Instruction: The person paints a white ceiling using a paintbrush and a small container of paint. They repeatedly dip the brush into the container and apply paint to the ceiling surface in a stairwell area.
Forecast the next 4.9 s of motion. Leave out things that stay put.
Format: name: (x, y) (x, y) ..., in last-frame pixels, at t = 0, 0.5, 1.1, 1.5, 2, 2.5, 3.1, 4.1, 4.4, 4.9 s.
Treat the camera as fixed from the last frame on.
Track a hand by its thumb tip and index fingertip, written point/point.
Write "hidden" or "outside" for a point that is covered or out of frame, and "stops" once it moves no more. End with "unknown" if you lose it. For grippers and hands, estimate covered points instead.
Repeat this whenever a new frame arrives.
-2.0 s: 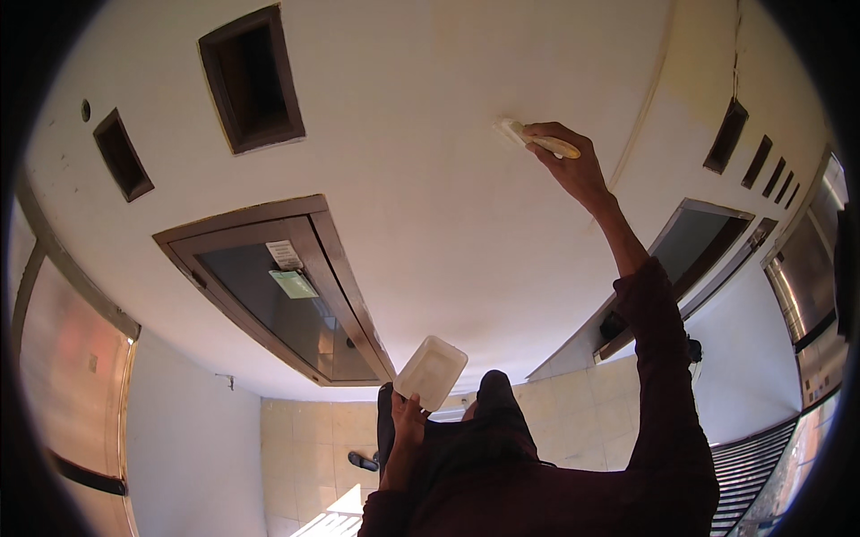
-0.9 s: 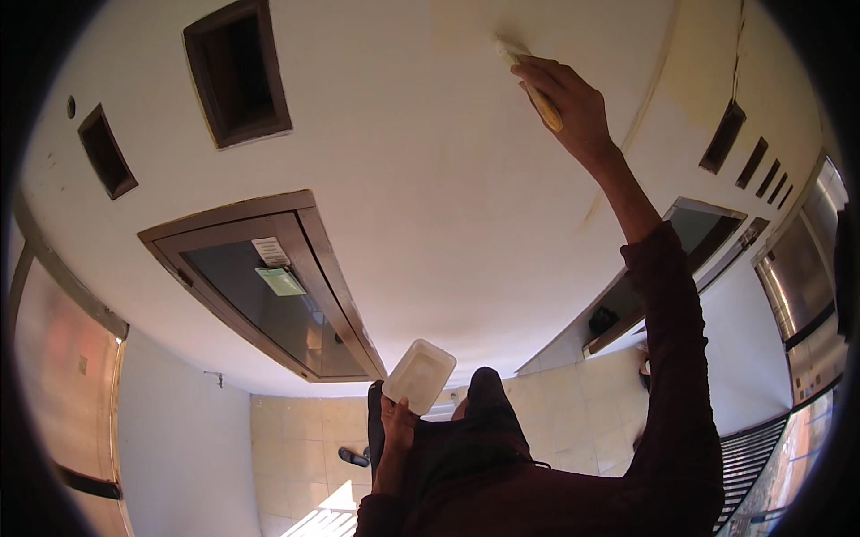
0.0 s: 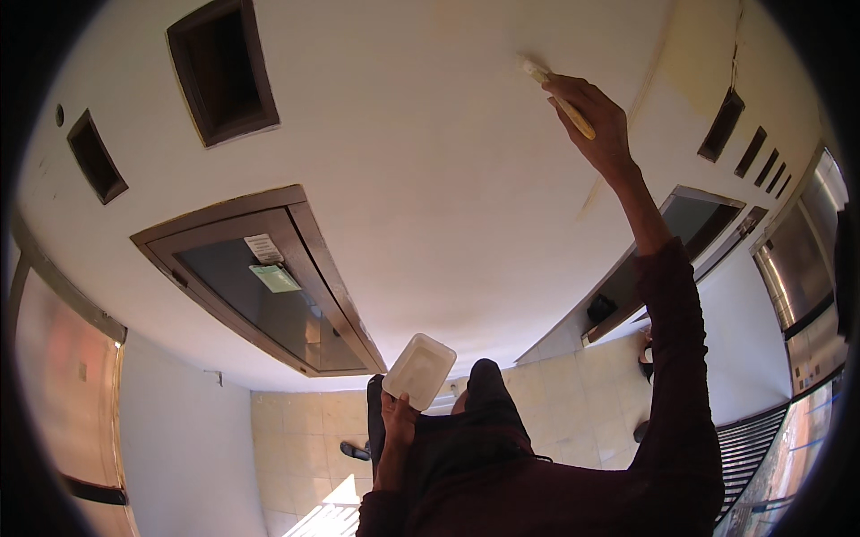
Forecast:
paintbrush with yellowish handle: (555, 93) (509, 213) (568, 47) (519, 177) (547, 60) (500, 195) (488, 111) (497, 133) (489, 230) (538, 154)
right hand: (554, 104)/(548, 89) (513, 227)/(502, 214) (568, 56)/(562, 40) (522, 188)/(514, 178) (546, 69)/(540, 58) (503, 208)/(497, 197) (497, 128)/(485, 115) (501, 150)/(489, 135) (496, 241)/(486, 232) (535, 171)/(527, 157)

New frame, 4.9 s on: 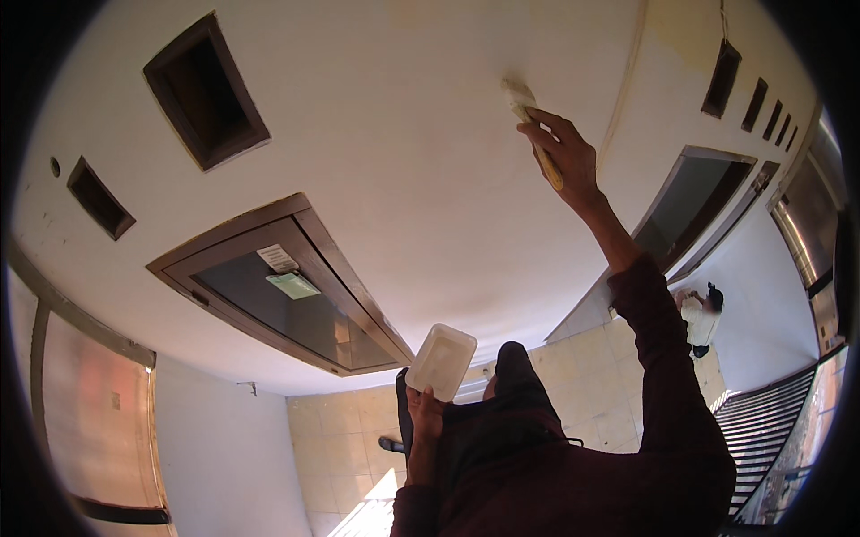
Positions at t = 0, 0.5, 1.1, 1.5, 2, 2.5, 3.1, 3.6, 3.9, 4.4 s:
paintbrush with yellowish handle: (532, 129) (495, 215) (498, 249) (485, 287) (470, 302) (488, 298) (506, 35) outside outside (475, 5)
white plastic paint container: (441, 361) (442, 361) (442, 350) (448, 330) (450, 330) (442, 334) (446, 361) stops
left hand: (431, 386)/(422, 371) (431, 385)/(421, 369) (431, 376)/(421, 359) (435, 360)/(424, 342) (442, 354)/(426, 337) (433, 359)/(420, 346) (433, 383)/(424, 369) stops
right hand: (532, 147)/(521, 133) (502, 223)/(492, 218) (502, 257)/(495, 248) (478, 296)/(474, 288) (462, 312)/(463, 306) (481, 299)/(480, 298) (497, 38)/(492, 30) outside outside (488, 23)/(460, 6)

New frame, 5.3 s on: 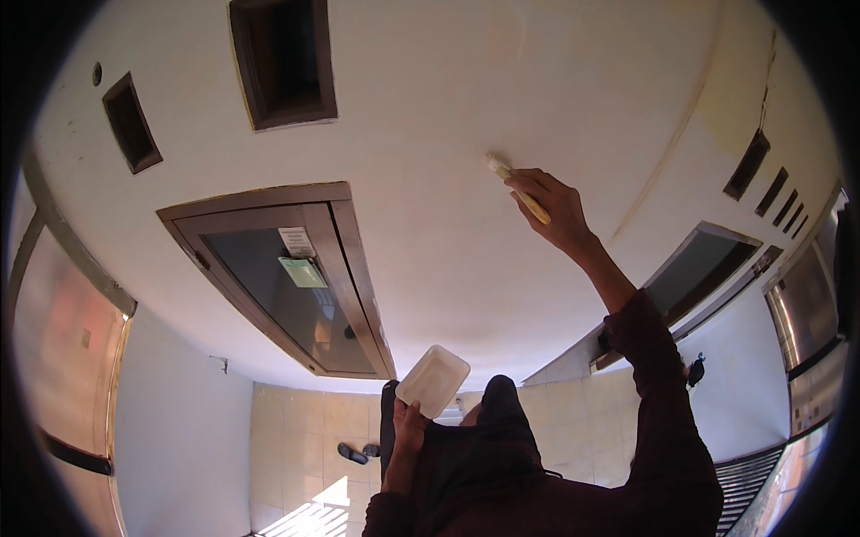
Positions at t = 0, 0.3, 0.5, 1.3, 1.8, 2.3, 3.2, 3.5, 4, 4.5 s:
paintbrush with yellowish handle: (516, 185) (510, 212) (521, 160) outside (536, 15) outside outside outside (512, 96) (493, 20)
right hand: (514, 196)/(511, 186) (510, 215)/(505, 204) (520, 169)/(515, 158) outside (544, 33)/(525, 18) outside (552, 0)/outside outside (518, 105)/(504, 94) (509, 32)/(488, 19)

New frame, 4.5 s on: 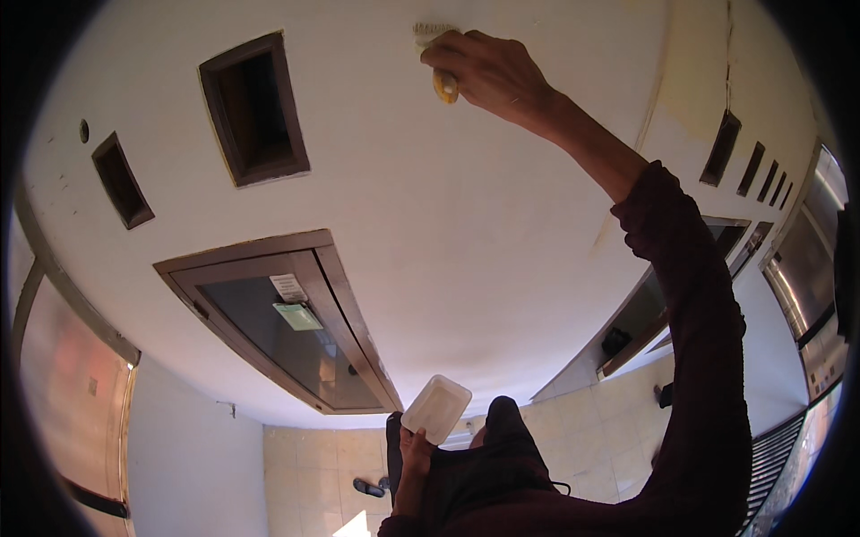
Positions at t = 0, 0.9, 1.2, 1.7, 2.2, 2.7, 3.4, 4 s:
paintbrush with yellowish handle: (439, 60) (406, 89) (419, 112) (496, 22) (527, 32) (523, 46) outside outside
right hand: (456, 70)/(433, 61) (413, 97)/(403, 95) (429, 117)/(418, 113) (504, 32)/(492, 21) (528, 36)/(521, 27) (530, 61)/(514, 49) outside outside

